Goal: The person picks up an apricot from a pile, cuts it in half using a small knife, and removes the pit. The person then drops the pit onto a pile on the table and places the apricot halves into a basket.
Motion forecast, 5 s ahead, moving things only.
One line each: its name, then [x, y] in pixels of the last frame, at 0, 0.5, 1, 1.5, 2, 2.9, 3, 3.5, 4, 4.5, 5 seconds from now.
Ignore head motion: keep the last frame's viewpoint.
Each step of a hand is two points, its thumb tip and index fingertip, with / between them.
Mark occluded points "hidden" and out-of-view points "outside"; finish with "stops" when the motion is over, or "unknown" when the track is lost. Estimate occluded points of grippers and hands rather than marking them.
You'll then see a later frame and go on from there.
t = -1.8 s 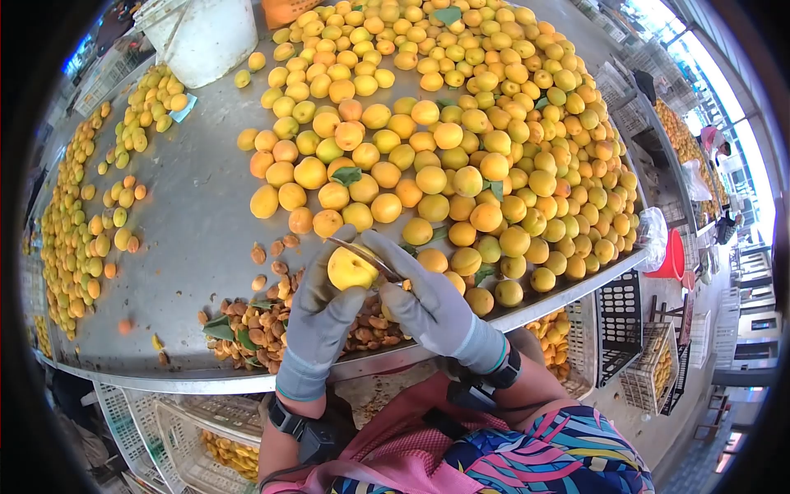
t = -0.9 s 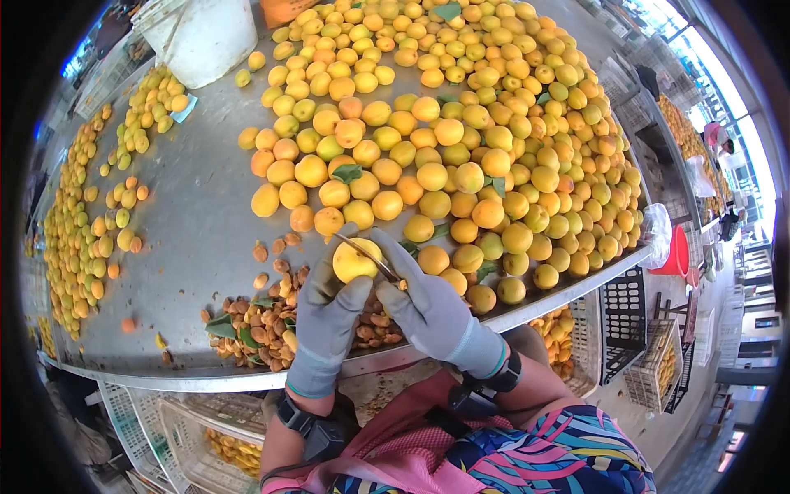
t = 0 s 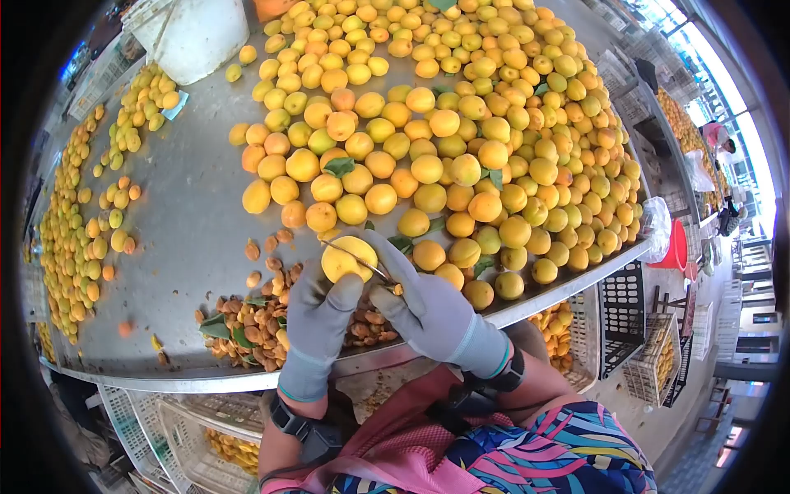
small curved knife with red handle: [385, 279] [387, 282] [383, 283] [383, 278] [382, 276] [374, 282] [375, 281] [385, 309] [383, 302] [385, 306] [433, 251]
yellow apricot: [348, 261] [350, 266] [349, 267] [352, 265] [349, 258] [342, 265] [342, 264] [355, 289] [355, 286] [363, 291] [335, 267]
left hand: [356, 279]/[347, 239] [365, 281]/[347, 236] [365, 281]/[348, 241] [370, 276]/[346, 229] [362, 276]/[341, 237] [364, 271]/[348, 251] [363, 270]/[347, 249] [382, 296]/[365, 268] [373, 294]/[359, 259] [373, 309]/[368, 275] [356, 275]/[344, 238]
right hand: [375, 302]/[382, 230] [379, 303]/[380, 231] [371, 303]/[379, 231] [373, 299]/[379, 229] [370, 296]/[378, 224] [365, 301]/[364, 231] [365, 301]/[366, 231] [372, 331]/[354, 270] [365, 324]/[350, 255] [370, 315]/[355, 265] [399, 270]/[405, 213]

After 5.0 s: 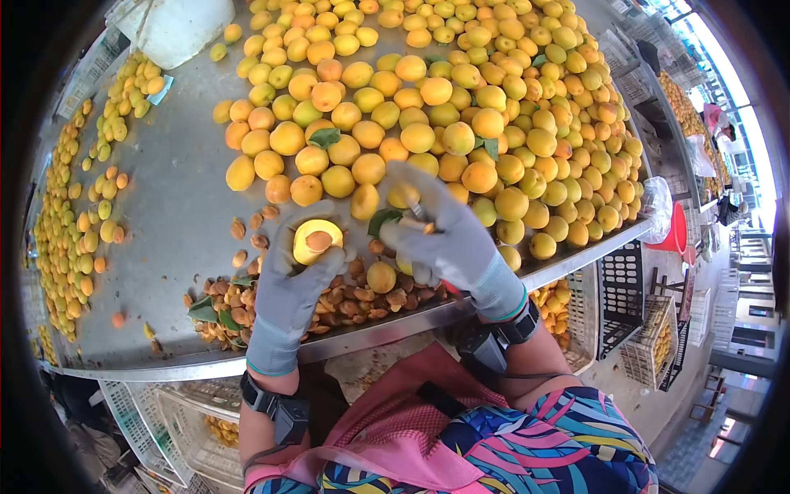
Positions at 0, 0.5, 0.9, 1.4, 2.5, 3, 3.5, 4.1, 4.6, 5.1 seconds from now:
small curved knife with red handle: [422, 222] [487, 227] [497, 212] [458, 177] [438, 198] [509, 166] [395, 222] [416, 218] [448, 197] [418, 239]
yellow apricot: [317, 242] [372, 260] [374, 255] [365, 260] [388, 291] [386, 269] [358, 242] [348, 241] [344, 253] [335, 263]
left hand: [339, 250]/[327, 211] [410, 260]/[393, 236] [410, 262]/[394, 235] [404, 267]/[388, 241] [429, 310]/[429, 276] [406, 314]/[405, 244] [386, 265]/[355, 206] [344, 235]/[344, 214] [341, 238]/[341, 229] [383, 296]/[372, 262]
right hand: [385, 243]/[393, 183] [438, 210]/[444, 154] [438, 217]/[433, 186] [406, 194]/[401, 173] [427, 201]/[395, 211] [510, 154]/[463, 190] [375, 229]/[370, 225] [389, 223]/[384, 235] [421, 208]/[419, 220] [401, 254]/[400, 241]

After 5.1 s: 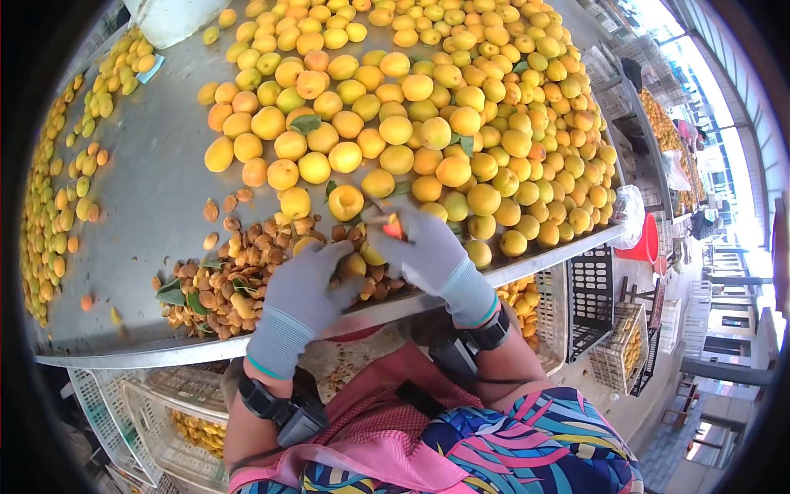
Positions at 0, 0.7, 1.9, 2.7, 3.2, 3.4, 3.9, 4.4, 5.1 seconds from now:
small curved knife with red handle: [391, 226] [384, 211] [368, 206] [348, 206] [350, 214] [350, 220] [342, 228] stops
orange-yellow apricot: [352, 267] [339, 212] [333, 208] [312, 198] [314, 196] [317, 201] [311, 209] [305, 207] [312, 203]
left hand: [353, 282]/[344, 248] [307, 224]/[331, 199] [323, 226]/[333, 186] [297, 213]/[317, 172] [301, 210]/[314, 176] [310, 218]/[314, 179] [312, 226]/[318, 192] [314, 223]/[310, 195] [303, 211]/[311, 190]
right hand: [373, 239]/[373, 228] [392, 209]/[357, 195] [355, 220]/[356, 172] [362, 197]/[326, 190] [340, 238]/[351, 172] [345, 244]/[357, 175] [340, 256]/[342, 177] [333, 254]/[338, 179] [329, 248]/[340, 179]

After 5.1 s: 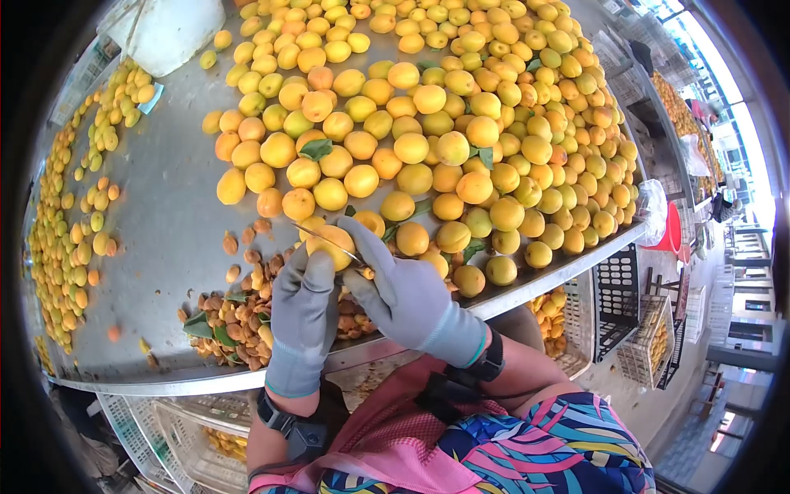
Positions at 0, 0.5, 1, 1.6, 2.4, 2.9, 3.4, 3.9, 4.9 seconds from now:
small curved knife with red handle: [358, 262] [359, 266] [364, 267] [355, 264] [356, 279] [360, 277] [394, 223] [425, 203] [495, 255]
orange-yellow apricot: [330, 248] [325, 249] [329, 253] [318, 251] [324, 266] [329, 272] [323, 289] [331, 270] [376, 286]
left hand: [322, 256]/[328, 227] [321, 257]/[324, 229] [321, 262]/[315, 227] [329, 264]/[309, 232] [344, 275]/[327, 239] [345, 278]/[335, 248] [325, 292]/[338, 253] [337, 280]/[340, 234] [413, 288]/[397, 263]
right hand: [352, 286]/[357, 215] [354, 290]/[357, 220] [356, 290]/[354, 220] [350, 290]/[346, 217] [357, 304]/[346, 234] [361, 300]/[350, 244] [387, 242]/[392, 210] [393, 219]/[395, 217] [415, 264]/[430, 215]

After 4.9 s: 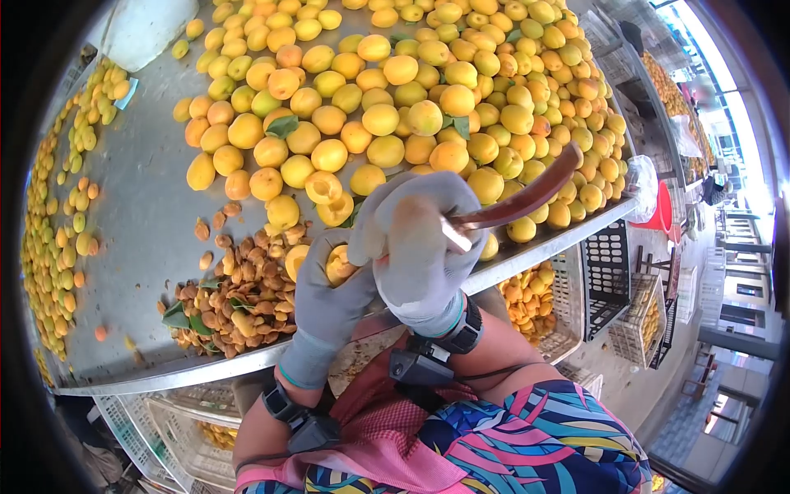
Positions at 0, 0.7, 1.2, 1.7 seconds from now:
small curved knife with red handle: [462, 224] [386, 210] [423, 172] [381, 239]
orange-yellow apricot: [342, 264] [351, 290] [367, 296] [365, 302]
left hand: [381, 265]/[364, 239] [393, 301]/[389, 269] [369, 274]/[398, 271] [370, 291]/[366, 263]
right hand: [370, 236]/[387, 182] [370, 243]/[341, 235] [392, 164]/[375, 196] [340, 279]/[325, 247]

